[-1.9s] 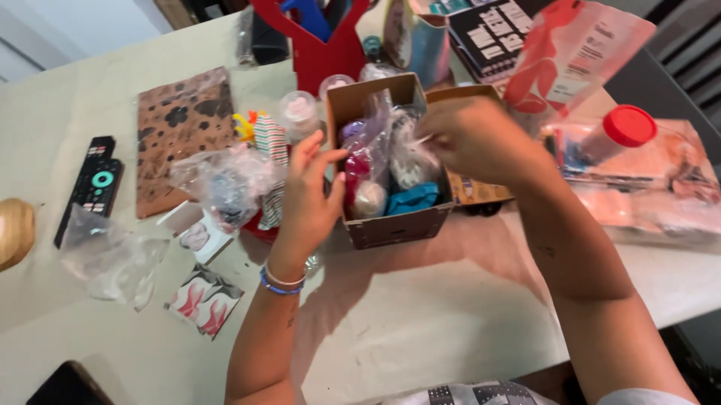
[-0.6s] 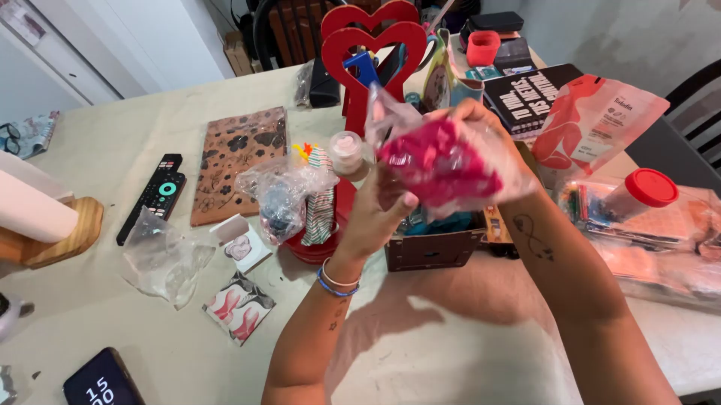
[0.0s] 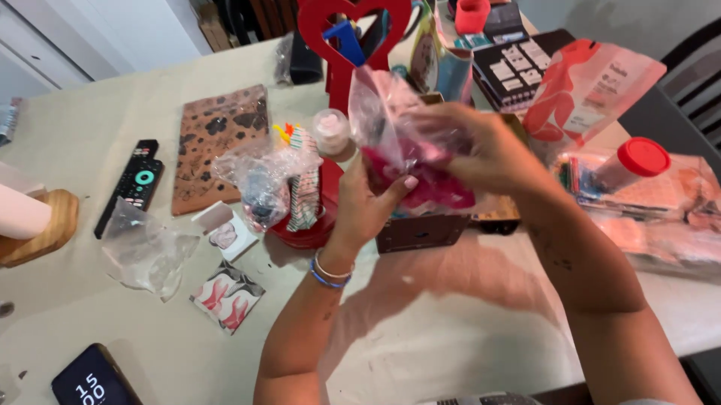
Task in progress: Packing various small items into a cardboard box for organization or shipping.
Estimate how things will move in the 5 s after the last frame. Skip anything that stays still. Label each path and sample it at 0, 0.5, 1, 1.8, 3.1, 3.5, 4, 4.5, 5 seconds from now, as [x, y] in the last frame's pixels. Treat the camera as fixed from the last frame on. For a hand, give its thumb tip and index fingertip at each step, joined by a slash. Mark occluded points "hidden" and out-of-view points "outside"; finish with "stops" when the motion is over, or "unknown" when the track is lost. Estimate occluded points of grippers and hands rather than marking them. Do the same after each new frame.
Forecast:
brown cardboard box: [422, 219] [416, 172] [422, 170] [415, 161] stops
clear bag of magenta trim: [415, 158] [491, 167] [492, 166] [497, 163] stops
clear bag of black and white cords: [433, 168] [433, 168] [444, 167] [427, 120] [413, 124] [421, 120] [458, 116] [457, 120] [465, 123]
left hand: [420, 174]/[391, 156] [374, 180]/[360, 136] [364, 196]/[363, 150] [364, 158]/[365, 128] [374, 142]/[386, 121] [372, 141]/[384, 121] [414, 162]/[408, 141] [412, 159]/[384, 112] [407, 159]/[392, 129]
right hand: [430, 159]/[419, 106] [495, 164]/[502, 130] [442, 182]/[440, 149] [453, 94]/[435, 88] [450, 57]/[441, 71] [475, 43]/[444, 50] [473, 117]/[427, 105] [514, 80]/[468, 87] [558, 67]/[538, 67]

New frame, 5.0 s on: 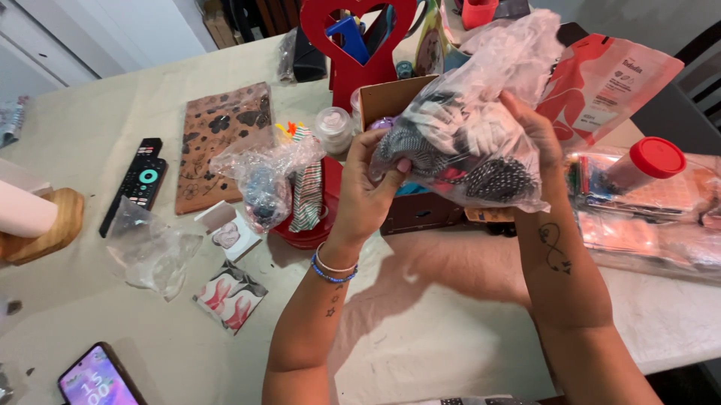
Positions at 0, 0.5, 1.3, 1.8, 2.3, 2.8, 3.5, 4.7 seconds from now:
clear bag of black and white cords: [467, 133] [505, 124] [527, 148] stops
blue plastic bag: [411, 188] [411, 188] [414, 186] [432, 112] [415, 181] [440, 172] [416, 150] [440, 187]
left hand: [407, 162]/[392, 131] [384, 158]/[367, 131] [377, 163]/[359, 138] [382, 149]/[359, 117] [384, 156]/[384, 164] [399, 173]/[400, 171] [430, 196]/[412, 193] [417, 241]/[419, 245]
right hand: [570, 63]/[548, 63] [519, 151]/[521, 112] [431, 200]/[409, 196] [461, 89]/[431, 90] [427, 155]/[413, 138] [446, 106]/[429, 94] [410, 163]/[403, 159] [469, 234]/[446, 232]

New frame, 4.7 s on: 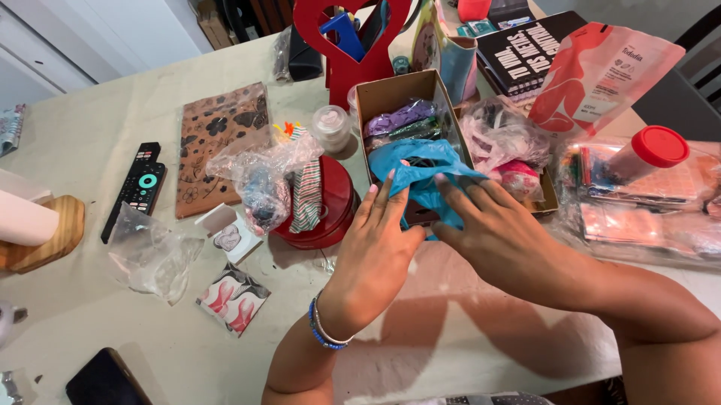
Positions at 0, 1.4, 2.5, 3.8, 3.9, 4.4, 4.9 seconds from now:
blue plastic bag: [424, 178] [410, 149] [423, 158] [428, 183] [426, 187] [358, 70] [305, 75]
thin beige hoops: hidden [418, 113] [408, 134] hidden hidden hidden hidden
crumpled clear bag of dark items: [260, 181] [260, 181] [260, 181] [260, 181] [260, 181] [260, 181] [282, 178]
left hand: [413, 234]/[415, 237] [415, 184]/[401, 179] [410, 190]/[411, 183] [406, 206]/[401, 217] [398, 207]/[404, 218] [307, 172]/[232, 129] [304, 192]/[278, 165]
right hand: [462, 225]/[440, 224] [420, 105]/[417, 109] [416, 111]/[403, 99] [459, 197]/[456, 198] [459, 197]/[459, 200] [375, 7]/outside [324, 30]/[319, 27]

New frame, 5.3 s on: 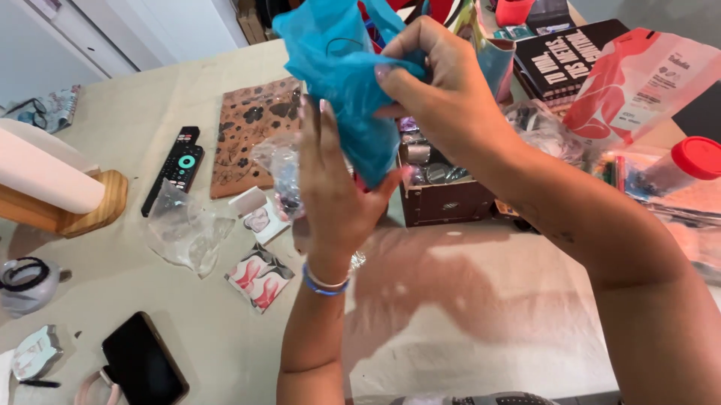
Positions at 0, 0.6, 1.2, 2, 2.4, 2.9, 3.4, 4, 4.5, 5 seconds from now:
brown cardboard box: [446, 163] [447, 148] [456, 154] stops
blue plastic bag: [347, 88] [341, 160] [359, 191] stops
crumpled clear bag of dark items: [282, 171] [275, 186] [248, 180] stops
clear bag of thread spools: [426, 153] [426, 153] [426, 153] [426, 153] [426, 153] [426, 153] [426, 153] [434, 160] [446, 168] [436, 155]
cream ribbon roll: hidden hidden [466, 204] [459, 187] hidden hidden hidden hidden hidden hidden
left hand: [406, 166]/[324, 106] [345, 202]/[307, 167] [429, 245]/[420, 233] [420, 253]/[414, 248] stops
right hand: [378, 69]/[387, 68] [456, 201]/[470, 192] [479, 235]/[460, 225] [472, 183]/[467, 178] [446, 220]/[446, 214] [445, 233]/[421, 209] [430, 210]/[429, 197] [446, 175]/[445, 172] [447, 236]/[441, 239] [451, 180]/[439, 176]

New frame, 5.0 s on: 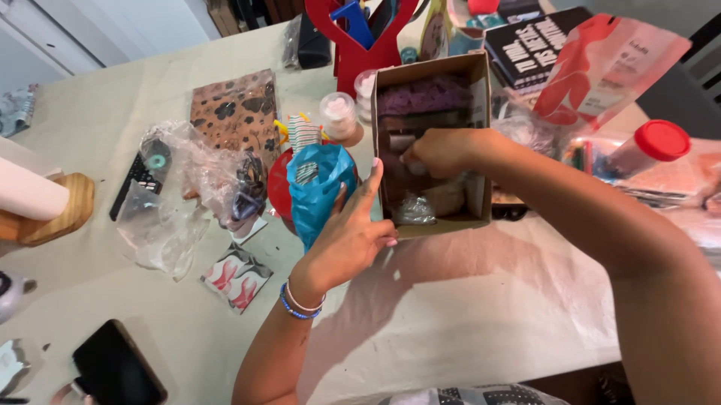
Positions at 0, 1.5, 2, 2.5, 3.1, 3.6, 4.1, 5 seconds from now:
clear bag of purple pieces: [424, 97] [403, 107] [402, 98] [401, 148] [417, 160] [426, 91] [405, 164] [417, 218]
clear bag of thread spools: [410, 146] [420, 160] stops
right hand: [426, 171]/[415, 167] [416, 118]/[423, 100] [437, 110]/[434, 87] [436, 166]/[420, 155] [413, 141]/[401, 132] [448, 44]/[457, 48] [434, 174]/[440, 175] [448, 96]/[433, 102]

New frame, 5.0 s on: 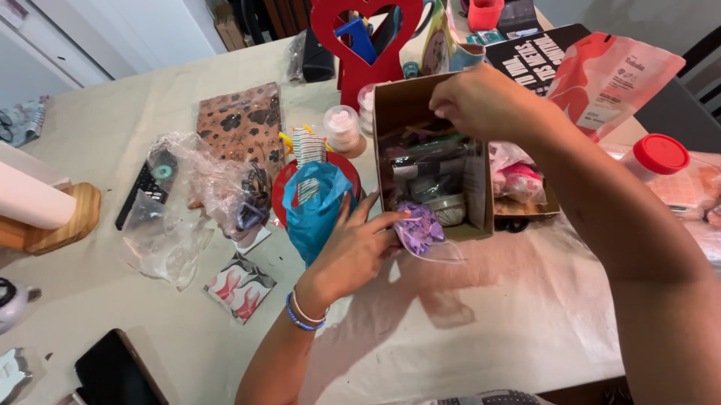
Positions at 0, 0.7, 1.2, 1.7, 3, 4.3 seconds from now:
clear bag of purple pieces: [419, 228] [419, 215] [424, 207] [421, 200] [427, 232] [422, 232]
small blue item: hidden hidden hidden [443, 131] [368, 172] [368, 172]
clear bag of green items: [428, 147] [428, 147] [428, 147] [428, 147] [412, 153] [437, 195]
left hand: [395, 246]/[402, 240] [402, 239]/[397, 232] [404, 228]/[399, 222] [403, 223]/[399, 217] [408, 262]/[405, 255] [407, 263]/[401, 256]
right hand: [449, 109]/[434, 115] [433, 119]/[432, 117] [421, 112]/[421, 116] [452, 128]/[440, 126] [433, 145]/[440, 150] [435, 167]/[420, 148]

